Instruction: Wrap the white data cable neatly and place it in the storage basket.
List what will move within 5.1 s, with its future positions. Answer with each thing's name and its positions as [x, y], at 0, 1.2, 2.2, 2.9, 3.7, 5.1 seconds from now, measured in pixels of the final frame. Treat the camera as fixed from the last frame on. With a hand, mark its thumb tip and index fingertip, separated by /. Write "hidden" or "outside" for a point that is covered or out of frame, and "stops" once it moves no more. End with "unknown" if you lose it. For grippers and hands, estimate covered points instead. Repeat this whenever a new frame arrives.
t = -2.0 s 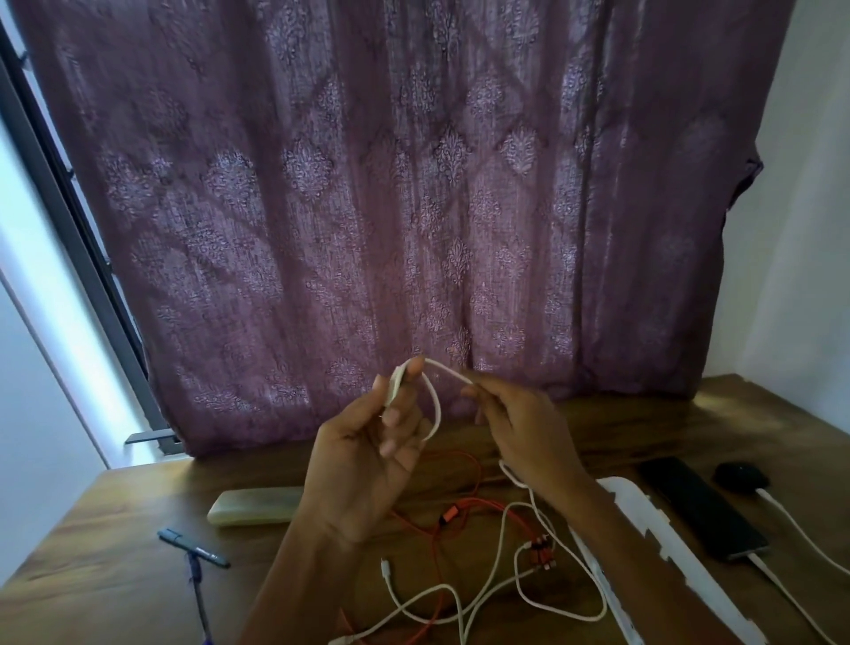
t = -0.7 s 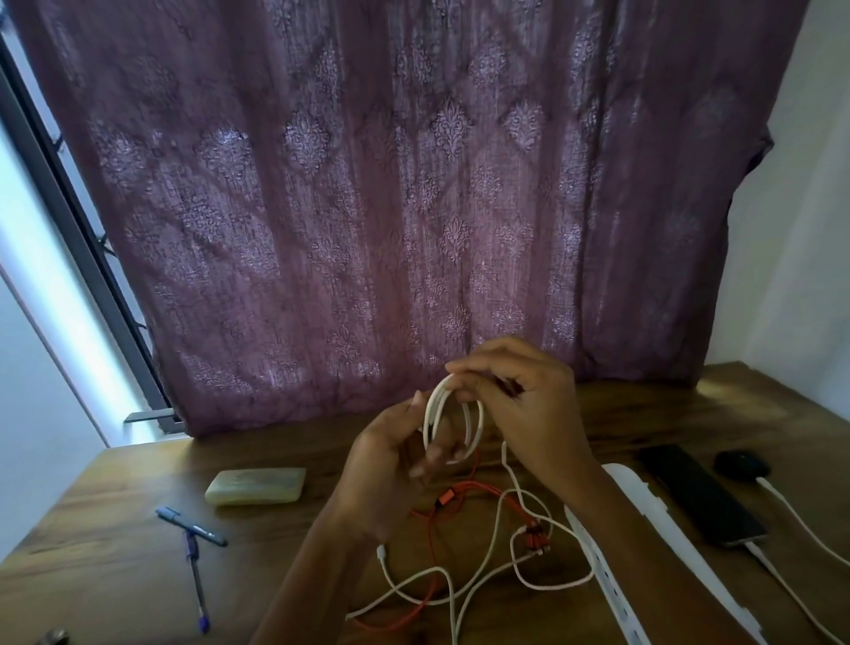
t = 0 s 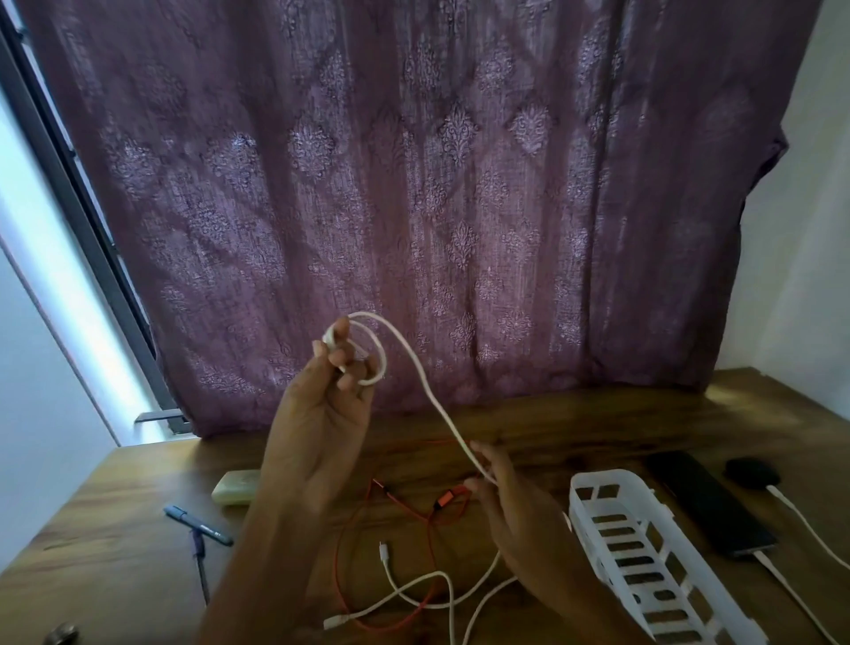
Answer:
white data cable: [365, 346] [463, 436] [399, 381] [494, 420] [461, 439] [462, 442]
left hand: [327, 340]/[354, 325] [439, 415]/[482, 425] [419, 386]/[429, 388] [469, 382]/[514, 411] [447, 407]/[473, 443] [431, 419]/[446, 433]
right hand: [465, 478]/[464, 440] [499, 341]/[487, 330] [473, 455]/[453, 445] [492, 373]/[482, 369] [463, 428]/[450, 435] [495, 394]/[520, 428]

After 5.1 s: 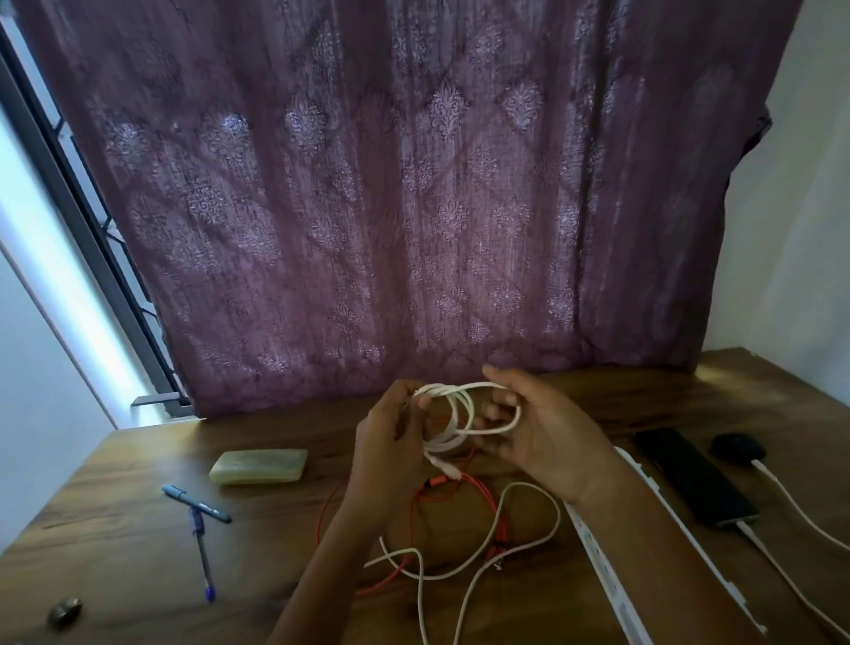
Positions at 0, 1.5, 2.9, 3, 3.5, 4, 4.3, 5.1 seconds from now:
white data cable: [452, 415] [484, 442] [465, 421] [469, 421] [468, 428] [460, 408] [457, 421] [463, 420]
left hand: [422, 394]/[437, 407] [473, 415]/[485, 410] [453, 417]/[459, 389] [456, 419]/[465, 390] [454, 426]/[463, 402] [447, 413]/[445, 388] [434, 412]/[430, 390] [448, 424]/[451, 400]
right hand: [484, 368]/[508, 400] [484, 396]/[474, 407] [475, 426]/[491, 390] [483, 420]/[497, 395] [482, 419]/[464, 417] [460, 430]/[466, 432] [516, 405]/[505, 417] [490, 412]/[473, 420]

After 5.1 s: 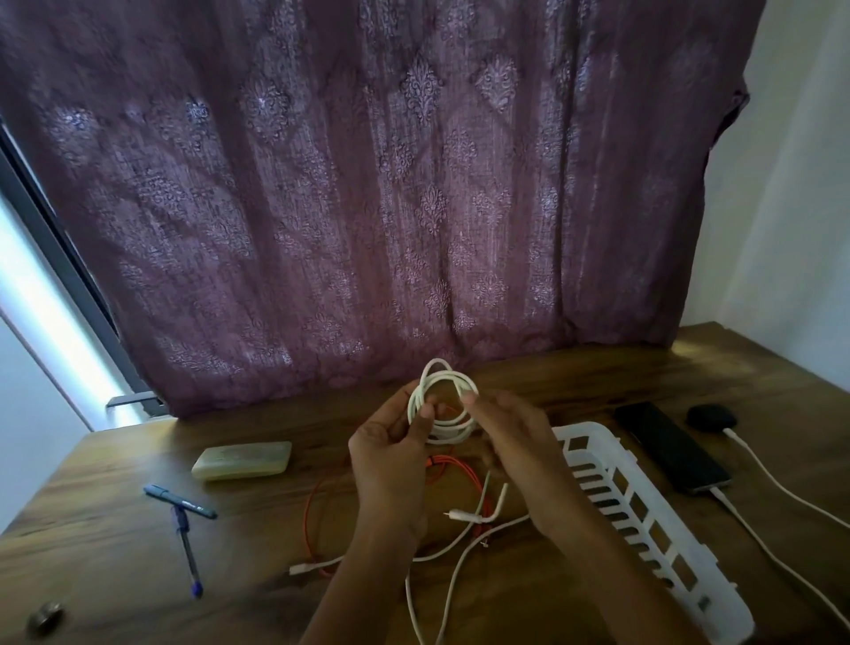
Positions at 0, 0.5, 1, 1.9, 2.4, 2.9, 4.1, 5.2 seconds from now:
white data cable: [442, 403] [434, 399] [455, 430] [468, 407] [460, 417] [462, 424] [453, 400] [451, 416]
left hand: [428, 408]/[430, 384] [421, 409]/[424, 375] [454, 390]/[461, 392] [450, 405]/[469, 407] [435, 405]/[460, 418] [439, 410]/[460, 416] [452, 416]/[452, 395] [425, 405]/[438, 403]
right hand: [469, 394]/[452, 402] [482, 397]/[474, 414] [473, 412]/[459, 410] [478, 387]/[470, 392] [468, 414]/[500, 390] [478, 415]/[448, 412] [456, 414]/[452, 416] [471, 402]/[469, 423]

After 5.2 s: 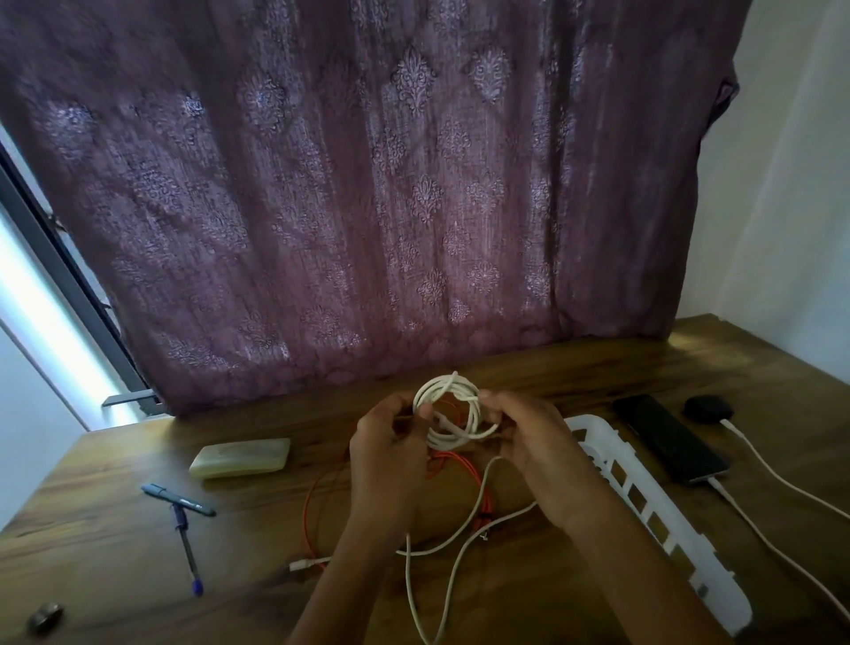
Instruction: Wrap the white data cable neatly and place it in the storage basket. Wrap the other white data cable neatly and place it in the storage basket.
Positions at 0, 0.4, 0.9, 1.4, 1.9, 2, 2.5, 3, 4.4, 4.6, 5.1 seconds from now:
white data cable: [449, 410] [446, 405] [443, 403] [449, 415] [451, 414] [452, 416] [438, 418] [430, 424] [630, 536] [637, 538] [638, 542]
left hand: [423, 400]/[436, 398] [424, 399]/[431, 382] [432, 416]/[441, 404] [461, 420]/[452, 425] [451, 429]/[444, 415] [450, 430]/[447, 416] [419, 423]/[441, 414] [405, 422]/[423, 423] [612, 525]/[581, 484] stops
right hand: [469, 395]/[468, 417] [484, 383]/[477, 406] [481, 388]/[469, 395] [464, 412]/[465, 388] [463, 413]/[475, 385] [460, 416]/[473, 387] [456, 415]/[449, 402] [444, 429]/[450, 407] [634, 530]/[613, 511] [638, 510]/[620, 507] [624, 524]/[605, 501]

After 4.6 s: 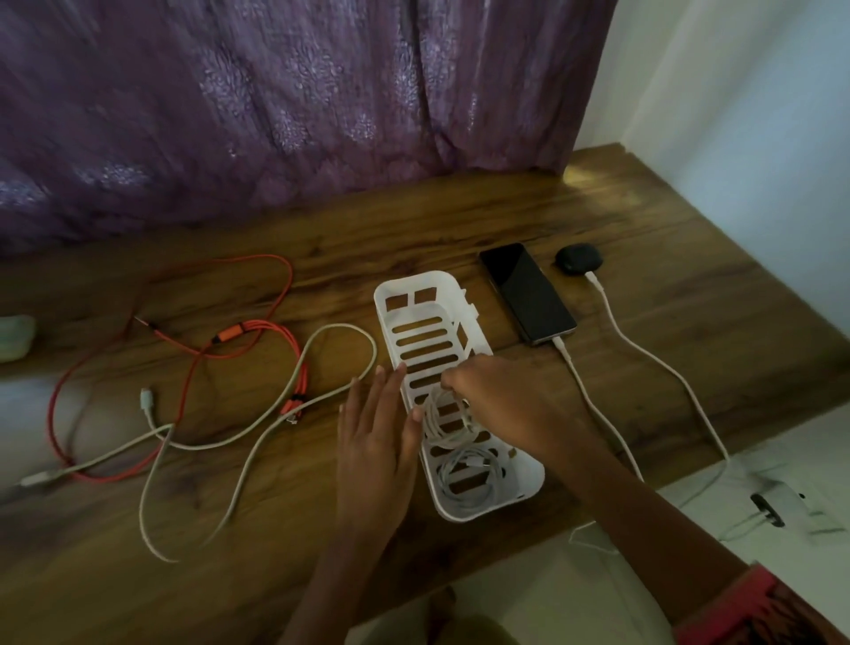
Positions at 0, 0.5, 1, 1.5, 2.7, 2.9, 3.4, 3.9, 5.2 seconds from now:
off-white data cable: [228, 442] [228, 442] [246, 430] [226, 439] outside outside outside outside outside
left hand: [417, 410]/[398, 363] [419, 414]/[397, 363] [191, 463]/[199, 422] outside outside outside outside unknown
right hand: [463, 383]/[450, 377] [447, 397]/[434, 373] [222, 413]/[233, 398] [117, 435]/[128, 408] outside outside outside outside outside

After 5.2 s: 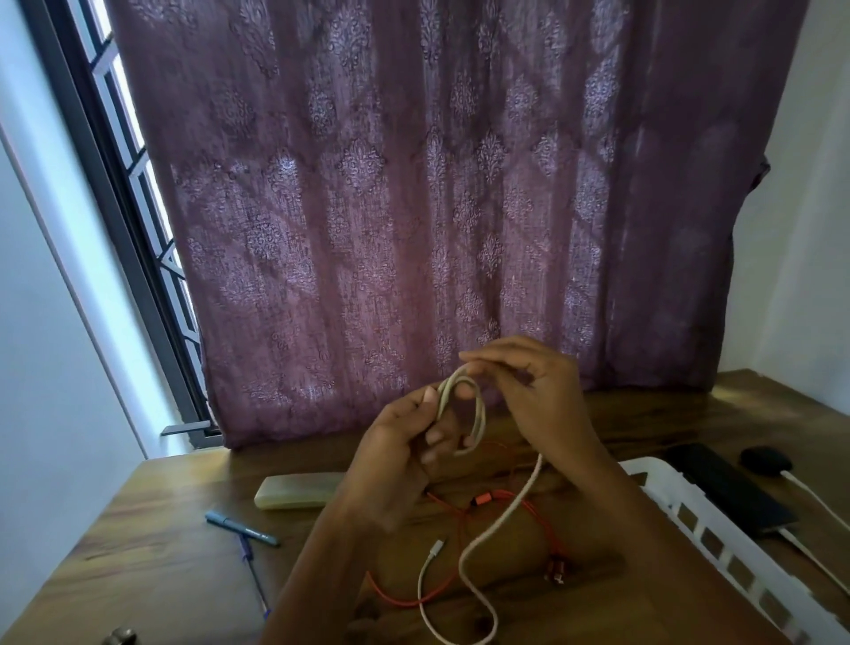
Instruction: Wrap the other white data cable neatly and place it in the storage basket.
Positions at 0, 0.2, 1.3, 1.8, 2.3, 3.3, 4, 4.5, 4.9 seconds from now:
off-white data cable: [461, 410] [445, 401] [456, 414] [442, 400] [385, 380] [458, 424] [446, 422] [441, 432] [432, 434]
red multi-head cable: [475, 503] [475, 503] [475, 503] [475, 503] [475, 503] [502, 536] [474, 547] stops
left hand: [437, 387]/[477, 397] [418, 382]/[455, 379] [446, 395]/[482, 410] [414, 370]/[450, 375] [401, 383]/[416, 361] [428, 378]/[458, 408] [404, 393]/[443, 407] [410, 390]/[448, 416] [439, 398]/[453, 408]
right hand: [474, 362]/[459, 350] [471, 378]/[453, 372] [456, 374]/[447, 369] [461, 375]/[435, 372] [432, 455]/[423, 445] [462, 381]/[456, 383] [440, 414]/[430, 433] [449, 432]/[431, 432] [444, 428]/[430, 419]

